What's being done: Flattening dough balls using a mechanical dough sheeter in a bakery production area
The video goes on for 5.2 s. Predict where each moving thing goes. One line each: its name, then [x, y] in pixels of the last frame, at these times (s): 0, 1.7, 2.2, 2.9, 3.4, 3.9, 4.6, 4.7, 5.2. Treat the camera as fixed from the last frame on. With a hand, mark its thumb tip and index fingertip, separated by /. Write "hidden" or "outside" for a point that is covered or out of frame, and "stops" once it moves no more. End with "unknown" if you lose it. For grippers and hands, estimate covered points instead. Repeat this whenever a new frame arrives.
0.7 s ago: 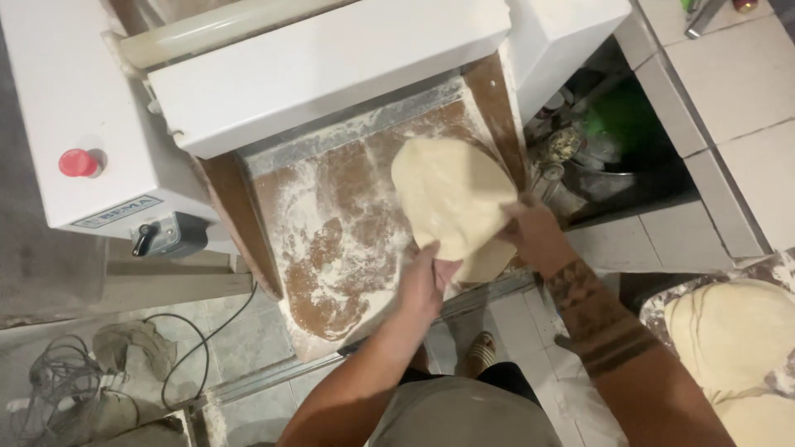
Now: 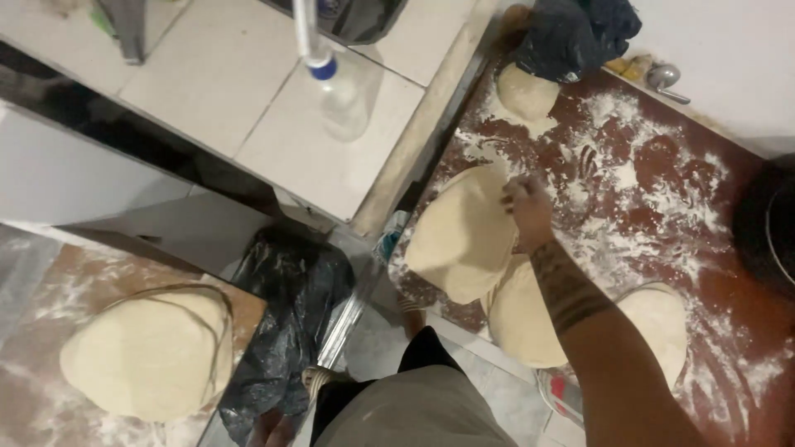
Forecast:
round dough piece: [527, 91] [534, 99] [525, 118] outside outside outside outside outside outside
right hand: [504, 200]/[505, 192] [497, 81]/[497, 71] [504, 111]/[516, 83] [203, 411]/[206, 382] outside outside outside outside outside

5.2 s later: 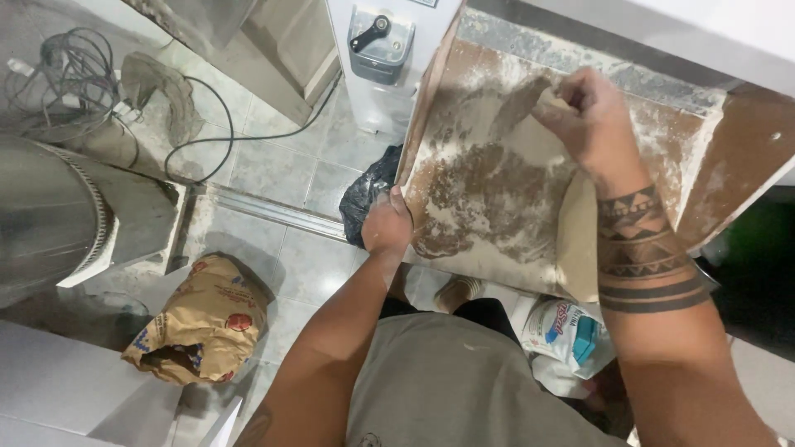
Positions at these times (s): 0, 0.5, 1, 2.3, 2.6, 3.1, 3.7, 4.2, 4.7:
round dough piece: [555, 102] [471, 168] [483, 144] [521, 130] outside outside outside [730, 105] [728, 228]
left hand: [393, 189]/[392, 199] [397, 189]/[393, 201] [395, 189]/[392, 200] [393, 186]/[390, 200] [392, 185]/[394, 204] [395, 186]/[386, 199] [436, 195]/[420, 183] [557, 102]/[575, 119] [551, 179]/[518, 170]
right hand: [537, 110]/[557, 109] [462, 217]/[465, 205] [502, 124]/[515, 71] [537, 101]/[543, 55] outside [639, 93]/[622, 81] [619, 43]/[598, 38] [632, 160]/[610, 158] [630, 226]/[616, 205]

